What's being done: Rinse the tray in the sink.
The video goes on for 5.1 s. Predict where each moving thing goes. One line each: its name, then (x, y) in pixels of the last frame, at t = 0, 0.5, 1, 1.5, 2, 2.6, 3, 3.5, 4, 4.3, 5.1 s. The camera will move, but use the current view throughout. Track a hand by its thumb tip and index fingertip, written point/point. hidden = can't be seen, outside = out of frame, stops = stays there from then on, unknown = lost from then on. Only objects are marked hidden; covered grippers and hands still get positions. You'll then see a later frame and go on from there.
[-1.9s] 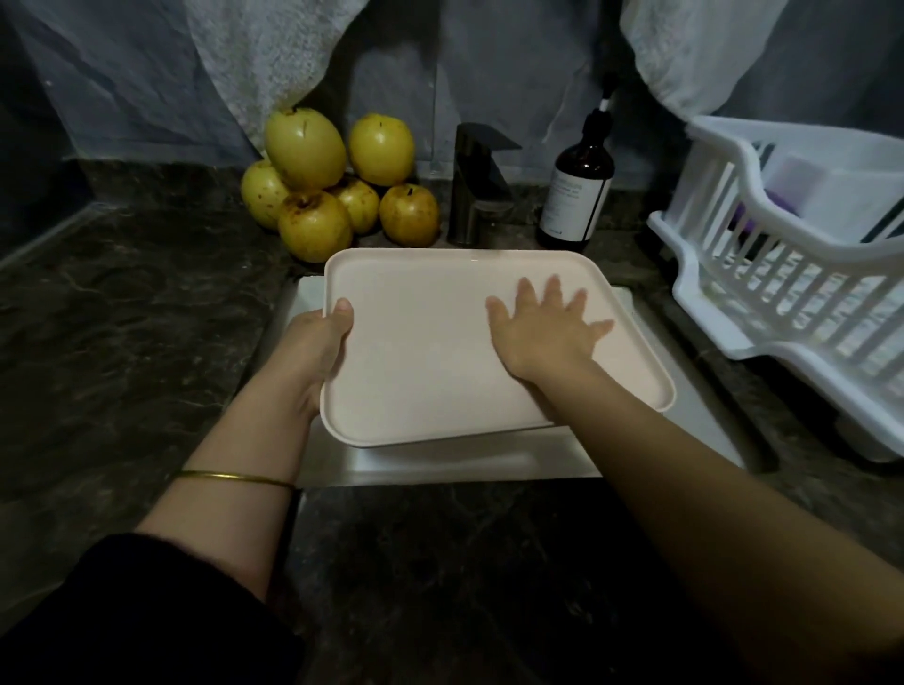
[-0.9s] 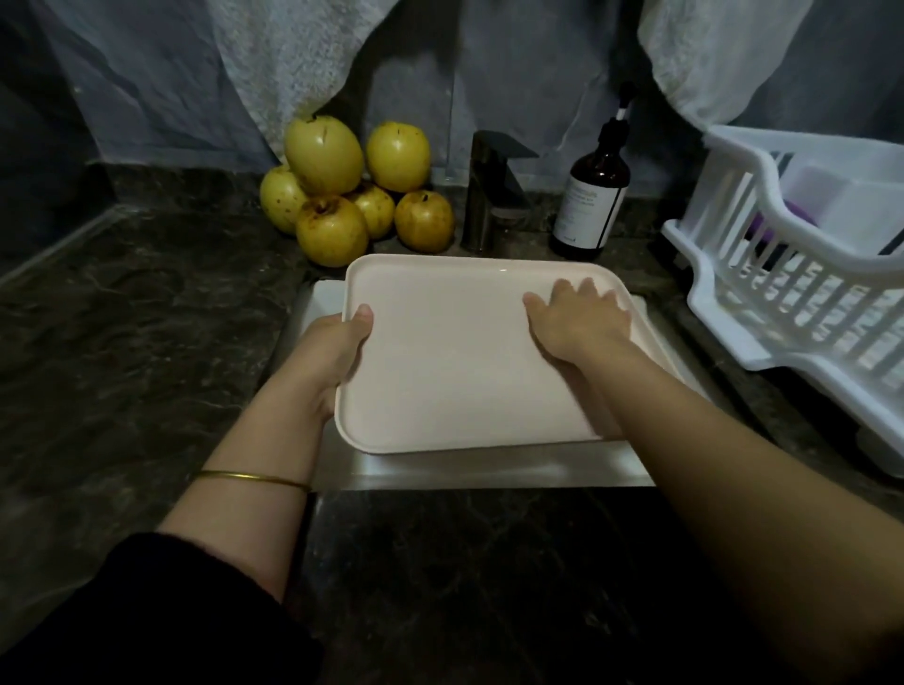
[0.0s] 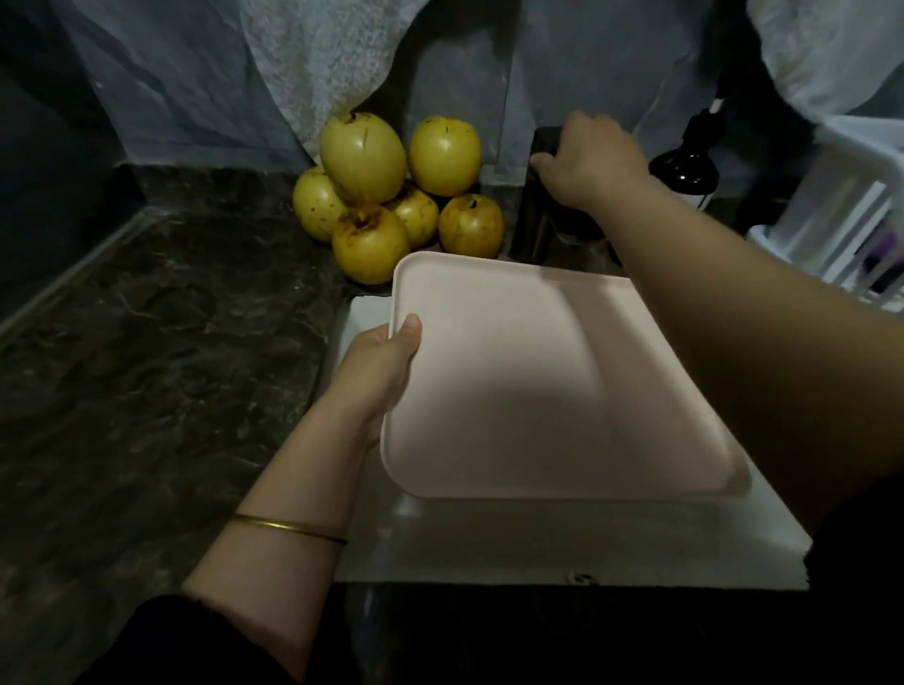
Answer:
pale pink rectangular tray: (544, 381) (541, 376) (562, 345) (569, 371) (561, 377) (559, 381) (569, 393) (565, 393) (564, 393) (558, 412) (548, 392)
left hand: (415, 313)/(432, 327) (412, 311)/(433, 327) (426, 287)/(454, 298) (418, 311)/(445, 334) (416, 315)/(440, 336) (413, 310)/(429, 337) (422, 329)/(436, 358) (420, 329)/(437, 358) (422, 333)/(440, 357) (419, 338)/(437, 367) (407, 322)/(423, 351)
right hand: (541, 152)/(569, 137) (535, 136)/(558, 141) (538, 145)/(561, 130) (538, 158)/(559, 121) (556, 138)/(553, 140) (481, 388)/(473, 358) (523, 340)/(530, 311) (560, 360)/(562, 323) (526, 340)/(517, 313) (612, 365)/(655, 354) (536, 452)/(513, 373)

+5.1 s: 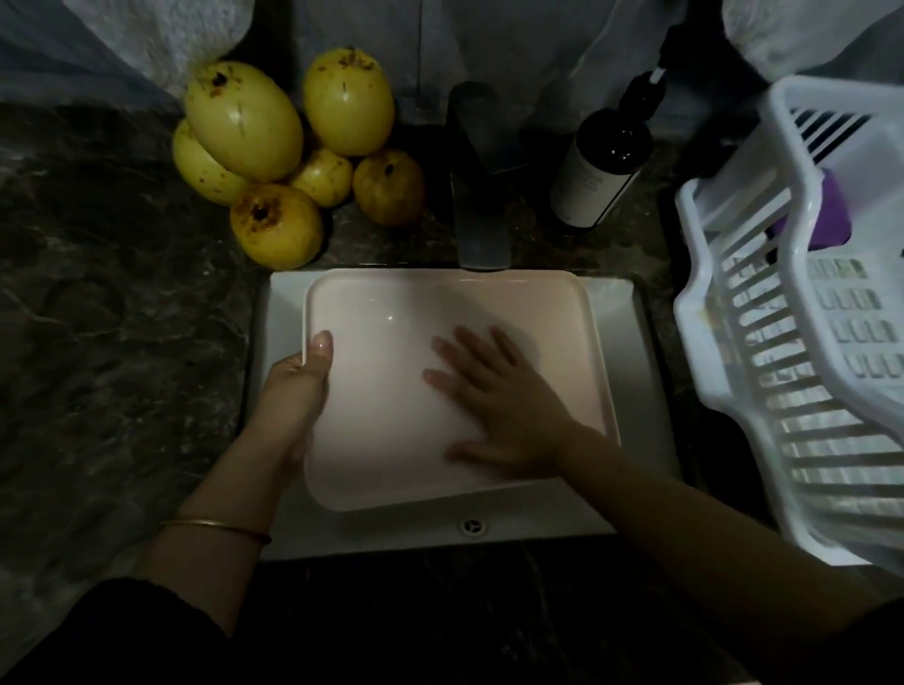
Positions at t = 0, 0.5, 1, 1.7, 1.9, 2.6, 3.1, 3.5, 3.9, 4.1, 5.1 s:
right hand: (443, 438)/(429, 362) (457, 321)/(506, 300) (421, 402)/(407, 356) (577, 279)/(573, 313) (570, 239)/(588, 220) (447, 99)/(483, 65) (450, 101)/(477, 101) (439, 93)/(473, 98) (432, 76)/(474, 88) (556, 99)/(525, 118) (401, 360)/(414, 307)

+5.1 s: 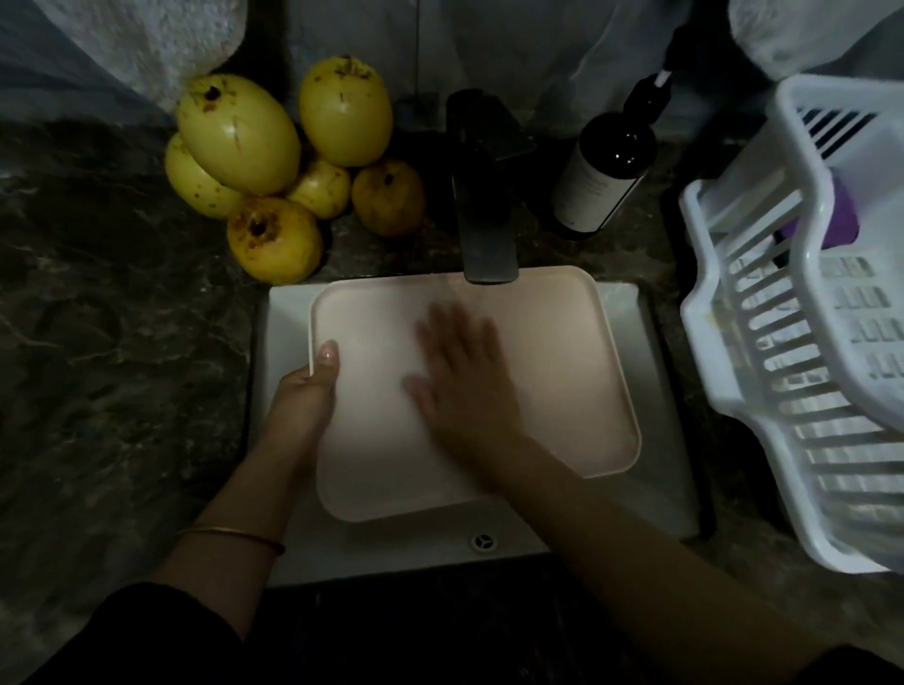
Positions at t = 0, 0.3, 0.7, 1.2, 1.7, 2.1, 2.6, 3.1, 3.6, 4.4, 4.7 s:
pale pink rectangular tray: (470, 388) (456, 395) (448, 399) (451, 407) (462, 396) (456, 402) (455, 404) (448, 400) (453, 403) (441, 408) (437, 407)
left hand: (330, 337)/(349, 363) (322, 340)/(340, 358) (314, 343)/(335, 357) (324, 345)/(347, 367) (329, 337)/(351, 362) (327, 342)/(348, 363) (328, 341)/(349, 364) (318, 348)/(338, 363) (320, 356)/(339, 372) (311, 363)/(334, 380) (306, 358)/(324, 375)
right hand: (406, 375)/(417, 319) (476, 357)/(485, 308) (566, 212)/(560, 206) (438, 102)/(481, 62) (461, 112)/(476, 114) (456, 114)/(467, 112) (520, 321)/(525, 308) (472, 354)/(486, 310) (401, 406)/(394, 352) (408, 420)/(403, 373) (547, 354)/(566, 321)

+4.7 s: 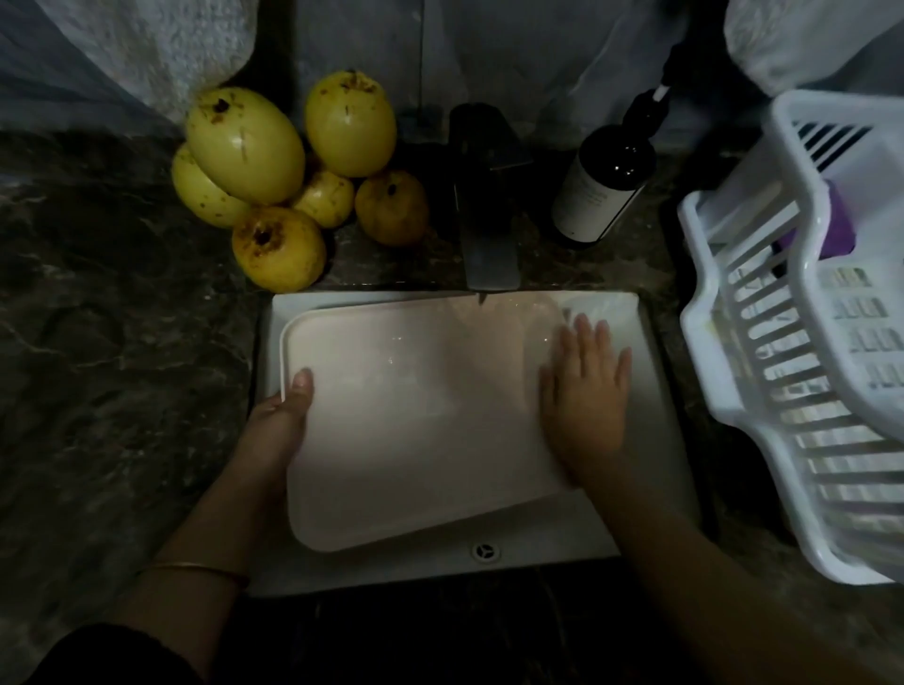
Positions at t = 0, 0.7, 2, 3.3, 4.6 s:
pale pink rectangular tray: (438, 415) (481, 391) (457, 405) (470, 407) (461, 387)
left hand: (308, 365)/(325, 383) (358, 379)/(332, 378) (494, 366)/(460, 323) (346, 339)/(301, 330) (319, 361)/(347, 372)
right hand: (548, 363)/(567, 329) (615, 328)/(598, 361) (594, 335)/(583, 386) (600, 344)/(579, 383) (361, 486)/(332, 436)

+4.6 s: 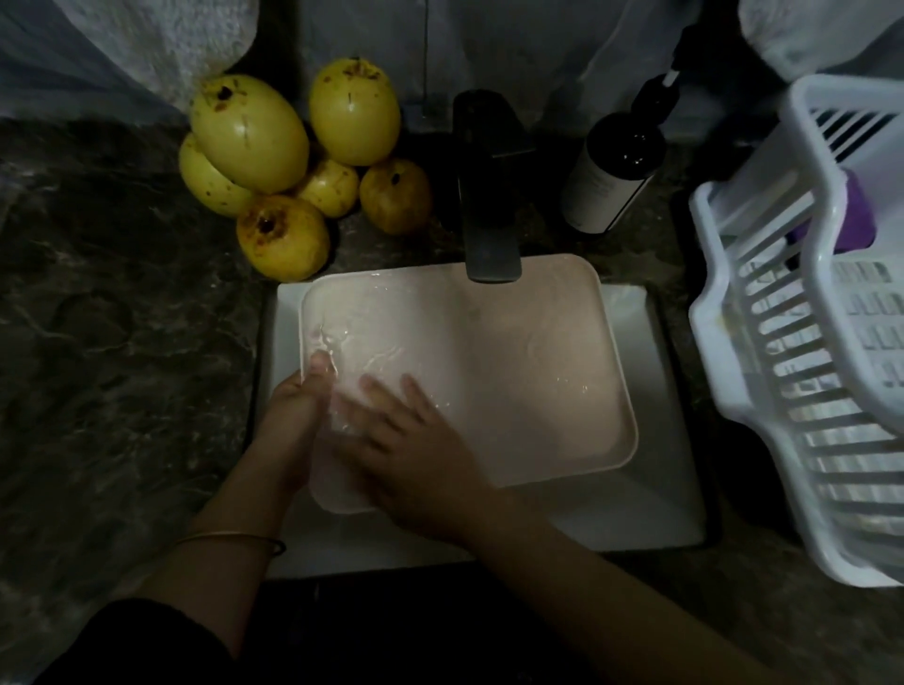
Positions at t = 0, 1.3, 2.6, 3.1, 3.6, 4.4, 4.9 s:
pale pink rectangular tray: (463, 379) (464, 379) (459, 380) (465, 388) (464, 381) (469, 411) (475, 373)
left hand: (322, 349)/(350, 361) (331, 331)/(351, 338) unknown
right hand: (361, 474)/(334, 424) (337, 476)/(344, 370) (628, 356)/(602, 372) (629, 382)/(594, 381) (616, 352)/(588, 341) (600, 315)/(579, 344) (484, 326)/(512, 289)

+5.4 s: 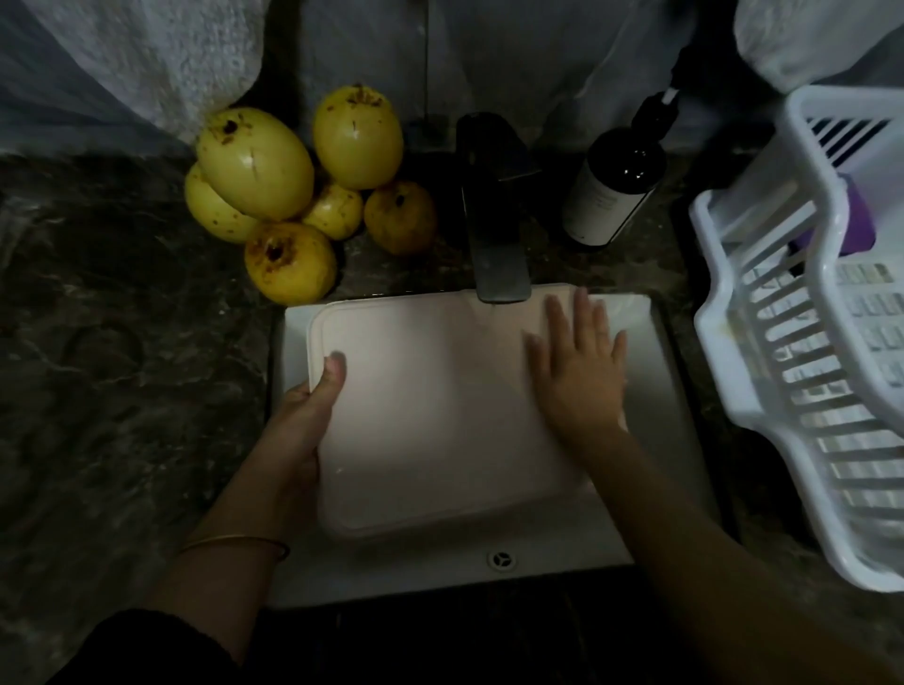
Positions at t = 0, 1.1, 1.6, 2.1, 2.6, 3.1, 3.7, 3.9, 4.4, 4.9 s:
pale pink rectangular tray: (465, 408) (484, 413) (504, 401) (503, 404) (507, 415) (494, 431) (490, 428) (465, 426) (488, 407) (492, 376)
left hand: (339, 348)/(366, 366) (360, 342)/(380, 372) (419, 355)/(362, 340) (535, 341)/(511, 297) (376, 287)/(350, 297) (393, 430)/(408, 397) (398, 407)/(425, 383) (374, 412)/(399, 387) (374, 359)/(397, 375) (354, 351)/(319, 357)
right hand: (533, 335)/(554, 295) (616, 297)/(605, 335) (626, 273)/(618, 297) (631, 275)/(617, 301) (634, 283)/(616, 317) (623, 295)/(617, 343) (399, 451)/(392, 382) (524, 364)/(540, 322) (611, 315)/(597, 345) (632, 281)/(645, 345)

